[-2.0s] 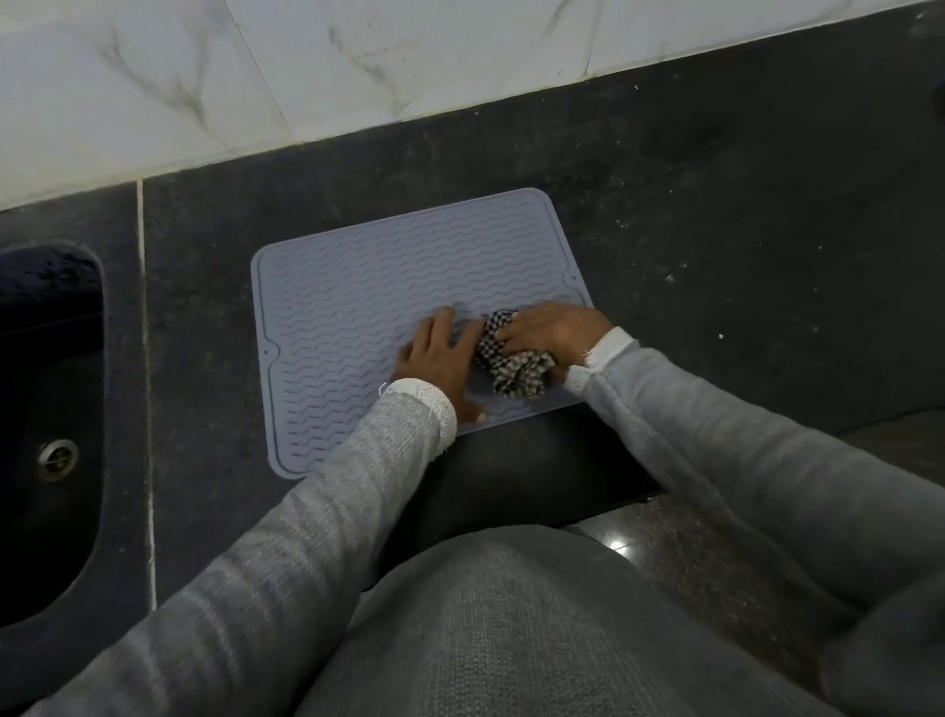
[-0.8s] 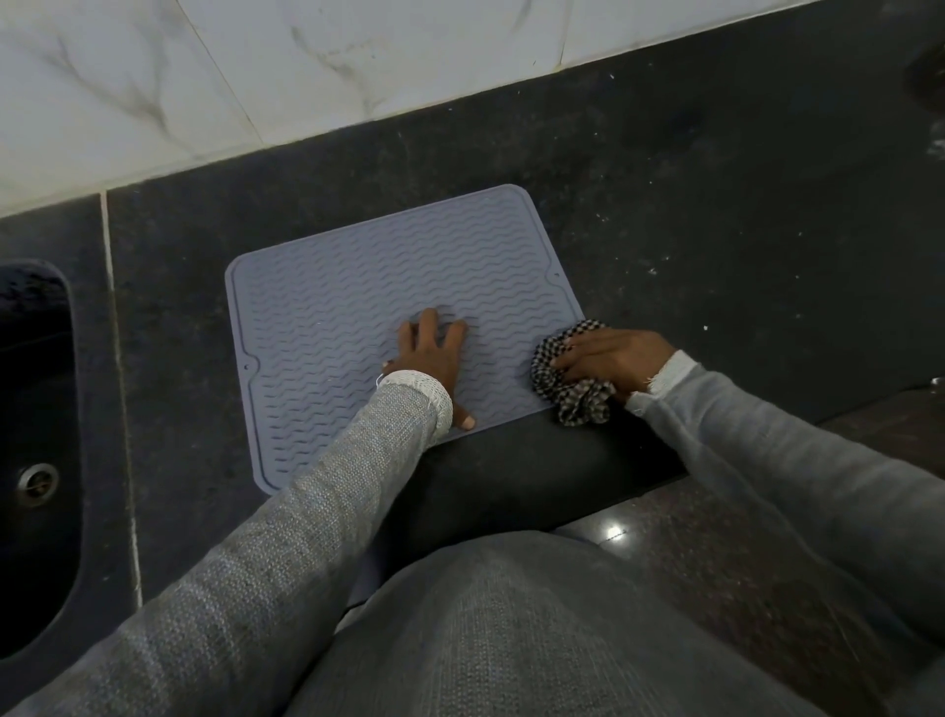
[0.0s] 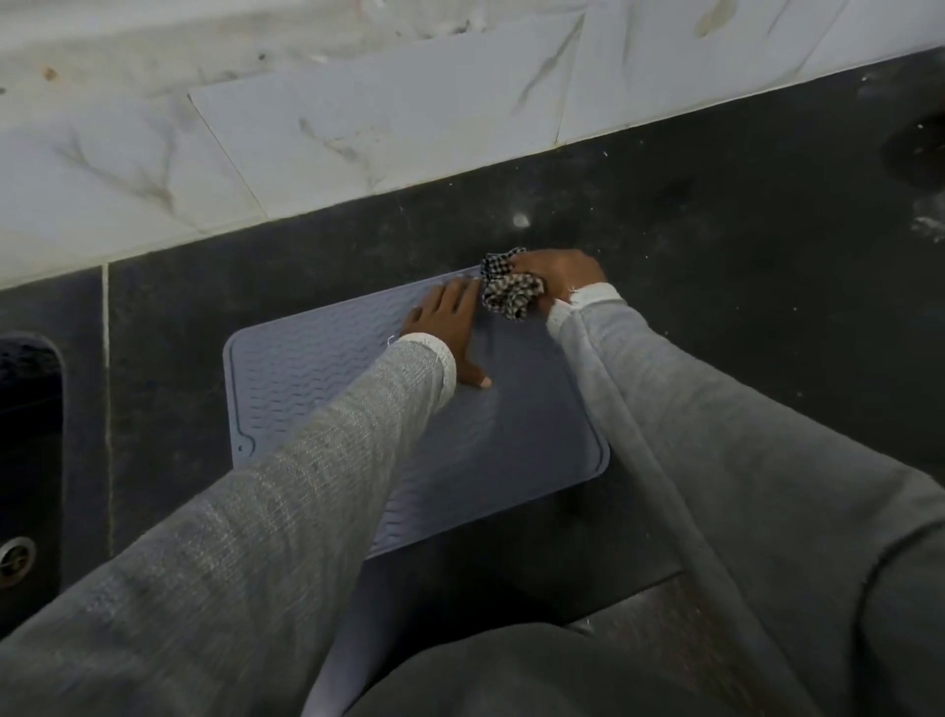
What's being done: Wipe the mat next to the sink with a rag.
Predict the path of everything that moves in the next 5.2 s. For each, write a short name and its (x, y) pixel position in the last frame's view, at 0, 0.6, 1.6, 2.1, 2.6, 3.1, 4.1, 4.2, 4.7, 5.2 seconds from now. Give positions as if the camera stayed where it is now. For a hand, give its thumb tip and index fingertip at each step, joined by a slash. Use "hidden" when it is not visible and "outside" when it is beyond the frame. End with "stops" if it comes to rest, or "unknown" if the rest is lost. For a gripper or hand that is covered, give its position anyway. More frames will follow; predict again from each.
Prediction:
black-and-white checkered rag: (508, 285) (508, 321) (557, 419) (579, 477) (511, 437) (253, 392) (235, 371) (232, 376) (244, 430) (252, 482)
left hand: (487, 384)/(472, 276) (489, 385)/(472, 284) (486, 385)/(470, 285) (487, 383)/(465, 284) (317, 383)/(299, 337) (155, 395)/(157, 339) (192, 366)/(220, 300) (188, 372)/(223, 305) (212, 374)/(228, 311) (242, 393)/(238, 316)
right hand: (515, 290)/(508, 271) (515, 329)/(512, 307) (567, 432)/(547, 396) (590, 491)/(567, 451) (527, 455)/(503, 417) (262, 396)/(257, 380) (248, 377)/(243, 359) (246, 380)/(239, 362) (246, 439)/(248, 422) (258, 497)/(242, 468)

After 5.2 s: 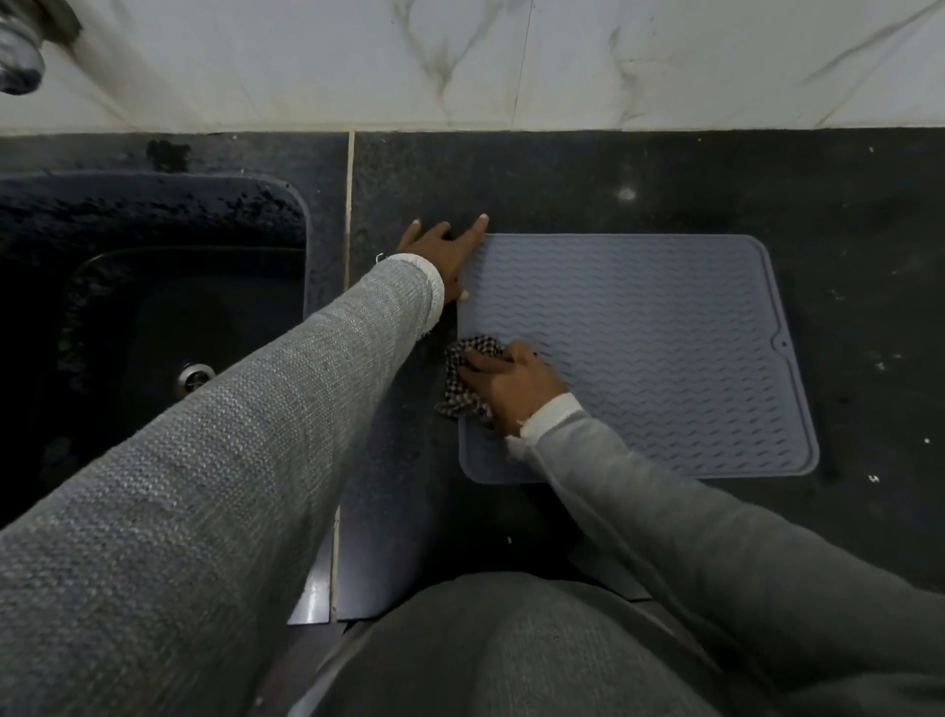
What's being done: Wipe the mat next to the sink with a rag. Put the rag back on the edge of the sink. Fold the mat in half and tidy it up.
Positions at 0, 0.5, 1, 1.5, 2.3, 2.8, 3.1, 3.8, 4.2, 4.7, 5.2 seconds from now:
black-and-white checkered rag: (470, 378) (486, 483) (486, 413) (341, 287) outside outside outside outside outside stops
left hand: (465, 294)/(481, 218) (460, 294)/(476, 220) (403, 313)/(372, 251) (226, 379)/(136, 328) outside outside outside outside (90, 320)/(22, 266) (418, 322)/(378, 254) (573, 324)/(540, 260)
right hand: (476, 394)/(460, 363) (497, 538)/(481, 500) (501, 441)/(481, 401) (373, 303)/(353, 284) outside outside outside outside (95, 260)/(92, 209) (460, 276)/(468, 225) (707, 288)/(725, 249)

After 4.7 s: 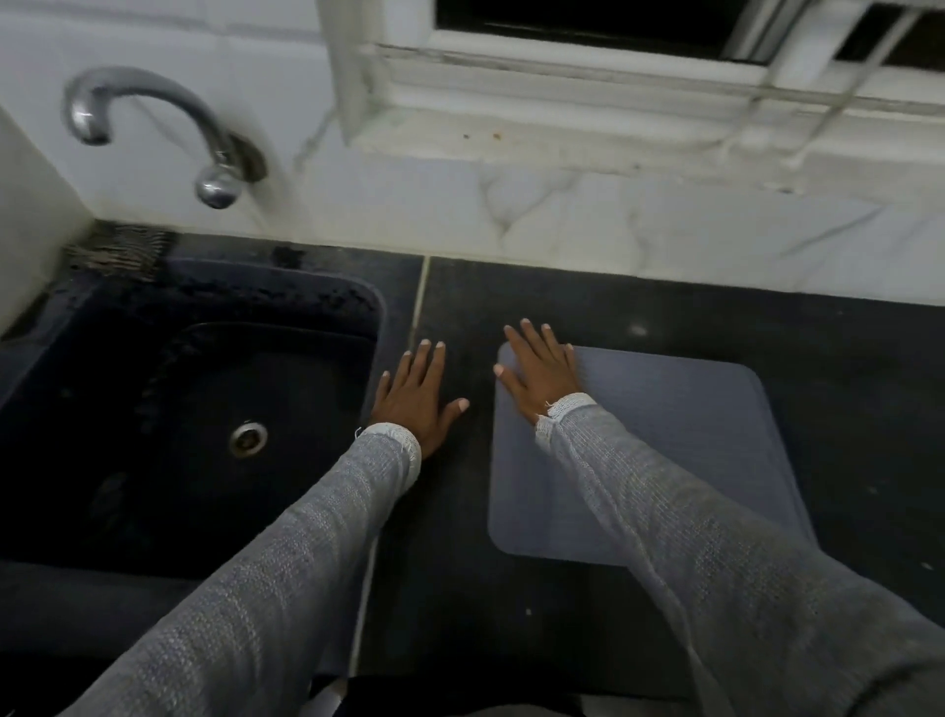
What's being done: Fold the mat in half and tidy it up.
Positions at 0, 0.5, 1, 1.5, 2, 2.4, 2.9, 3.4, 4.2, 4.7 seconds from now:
gray silicone drying mat: (647, 455) (647, 455) (647, 455) (647, 455) (618, 452) (637, 456) (648, 444) (649, 445) (616, 389) (517, 374)
left hand: (463, 397)/(438, 341) (590, 414)/(564, 361) (560, 422)/(531, 377) (495, 424)/(486, 414) (507, 430)/(489, 426) (619, 403)/(623, 400) (670, 402)/(672, 400) (665, 405)/(660, 400) (570, 298)/(591, 266) (466, 333)/(480, 320)
right hand: (500, 364)/(510, 327) (703, 397)/(716, 368) (727, 425)/(735, 402) (779, 449)/(770, 431) (771, 456)/(770, 443) (688, 406)/(702, 394) (666, 397)/(669, 384) (671, 396)/(675, 385) (642, 325)/(651, 310) (535, 323)/(537, 311)

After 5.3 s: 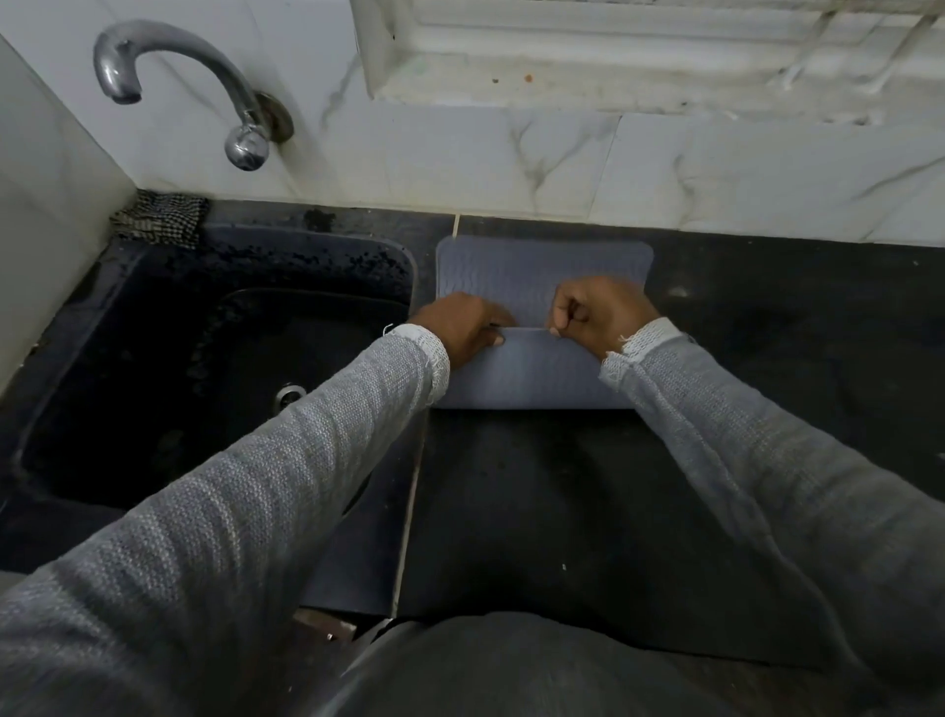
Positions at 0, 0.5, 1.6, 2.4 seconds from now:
gray silicone drying mat: (540, 328) (537, 353) (534, 377) (532, 377)
left hand: (496, 336)/(511, 328) (486, 468)/(500, 462) (521, 500)/(512, 413) (522, 507)/(514, 417)
right hand: (568, 325)/(565, 331) (552, 455)/(550, 457) (569, 449)/(589, 400) (572, 451)/(587, 398)

